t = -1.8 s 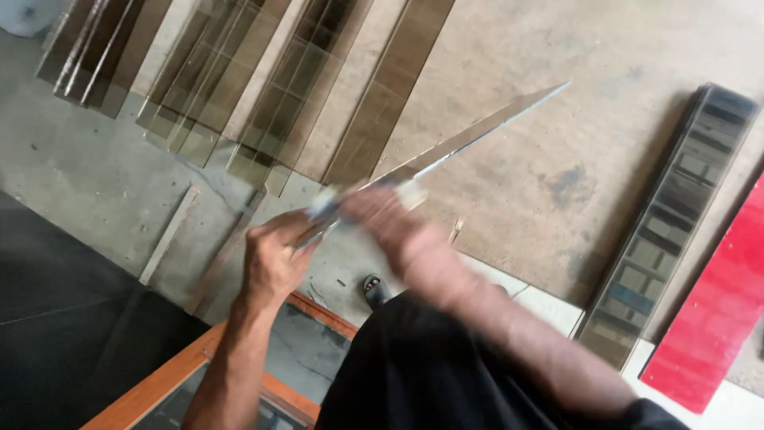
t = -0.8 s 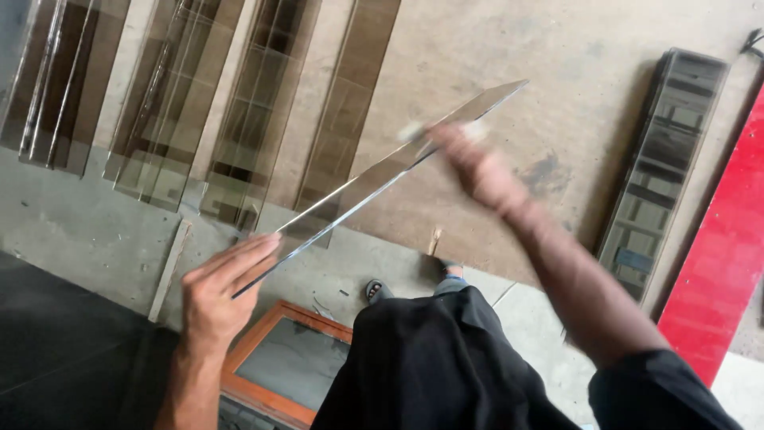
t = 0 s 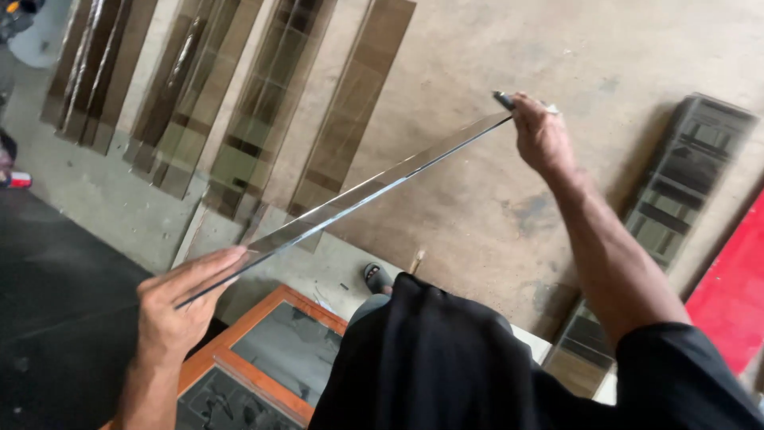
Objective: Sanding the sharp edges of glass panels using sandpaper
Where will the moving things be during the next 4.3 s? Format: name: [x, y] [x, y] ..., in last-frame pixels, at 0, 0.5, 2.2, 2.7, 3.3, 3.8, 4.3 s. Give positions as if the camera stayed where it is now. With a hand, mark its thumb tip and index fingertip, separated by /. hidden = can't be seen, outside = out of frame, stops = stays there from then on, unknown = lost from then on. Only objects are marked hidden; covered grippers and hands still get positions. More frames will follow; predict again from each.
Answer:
long tinted glass strip: [364, 197] [350, 185] hidden [287, 227] [292, 223] [276, 230] [246, 245]
folded dark sandpaper: [519, 105] [273, 213] [505, 226] [305, 169] [398, 125] [167, 263] [221, 230]
left hand: [237, 271]/[241, 257] [234, 252]/[238, 244] unknown
right hand: [507, 113]/[489, 100] [259, 237]/[233, 221] [517, 215]/[508, 208] [341, 177]/[307, 155] [395, 150]/[382, 120] [205, 274]/[178, 240] [223, 250]/[203, 233]

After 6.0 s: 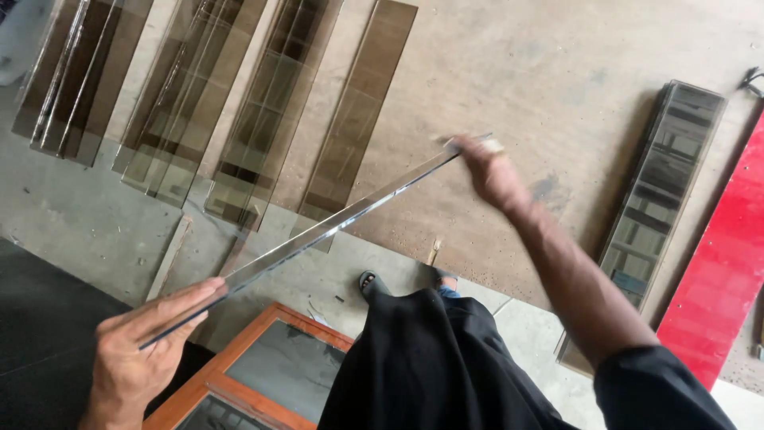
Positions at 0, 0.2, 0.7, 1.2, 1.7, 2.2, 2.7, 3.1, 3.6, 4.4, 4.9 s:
long tinted glass strip: [340, 223] [339, 228] [344, 240] [331, 236] [325, 237] [323, 214] [335, 198] [322, 222] [455, 187] [617, 217] [631, 243]
folded dark sandpaper: [469, 146] [472, 138] [475, 144] [285, 263] [231, 298] [530, 109] [240, 196] [510, 113] [524, 360] outside outside
left hand: [192, 322]/[211, 288] [202, 323]/[217, 295] [222, 326]/[228, 304] [216, 316]/[219, 305] [206, 311]/[212, 305] [190, 296]/[200, 284] [181, 270]/[194, 266] [187, 329]/[205, 303] [345, 290]/[358, 267] [562, 317]/[566, 300] [566, 352]/[568, 379]
right hand: [461, 161]/[443, 148] [474, 139]/[463, 131] [469, 152]/[450, 144] [269, 290]/[261, 263] [240, 311]/[217, 296] [536, 126]/[525, 124] [279, 221]/[242, 190] [515, 130]/[509, 129] [529, 376]/[527, 363] outside outside

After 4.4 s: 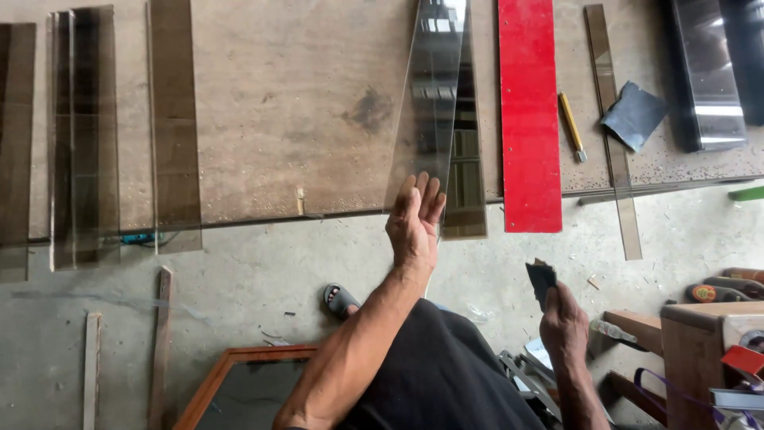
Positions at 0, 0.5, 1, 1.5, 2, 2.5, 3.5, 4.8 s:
long tinted glass strip: [430, 96] [450, 117] stops
long tinted glass strip: [174, 119] [174, 119] [174, 119] [137, 143] [16, 194] outside [20, 214] [42, 201]
folded dark sandpaper: [543, 283] [563, 276] [459, 239] [226, 201] outside [141, 57] outside outside
left hand: [415, 192]/[418, 180] [450, 229]/[469, 253] [190, 249]/[212, 250] [132, 248]/[153, 248] outside outside outside outside
right hand: [555, 295]/[547, 289] [580, 276]/[569, 283] [469, 235]/[463, 230] [213, 190]/[224, 185] outside [122, 65]/[116, 67] outside outside

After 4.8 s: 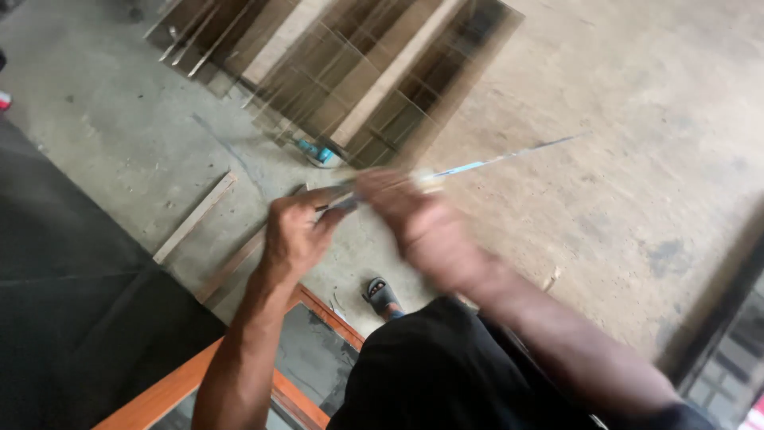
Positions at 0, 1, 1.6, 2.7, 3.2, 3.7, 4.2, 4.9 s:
long tinted glass strip: [460, 170] [520, 143] [501, 158] outside [554, 25] [560, 78] [487, 170] [443, 195]
folded dark sandpaper: [388, 186] [571, 131] [538, 143] [585, 200] [598, 232] [621, 155] [560, 123] [467, 150]
left hand: [342, 207]/[346, 201] [375, 185]/[381, 175] [377, 206]/[384, 185] outside unknown
right hand: [390, 200]/[369, 183] [581, 129]/[565, 113] [532, 160]/[510, 143] [605, 189]/[586, 187] [608, 230]/[606, 222] [626, 159]/[611, 148] [550, 133]/[543, 113] [439, 173]/[433, 138]

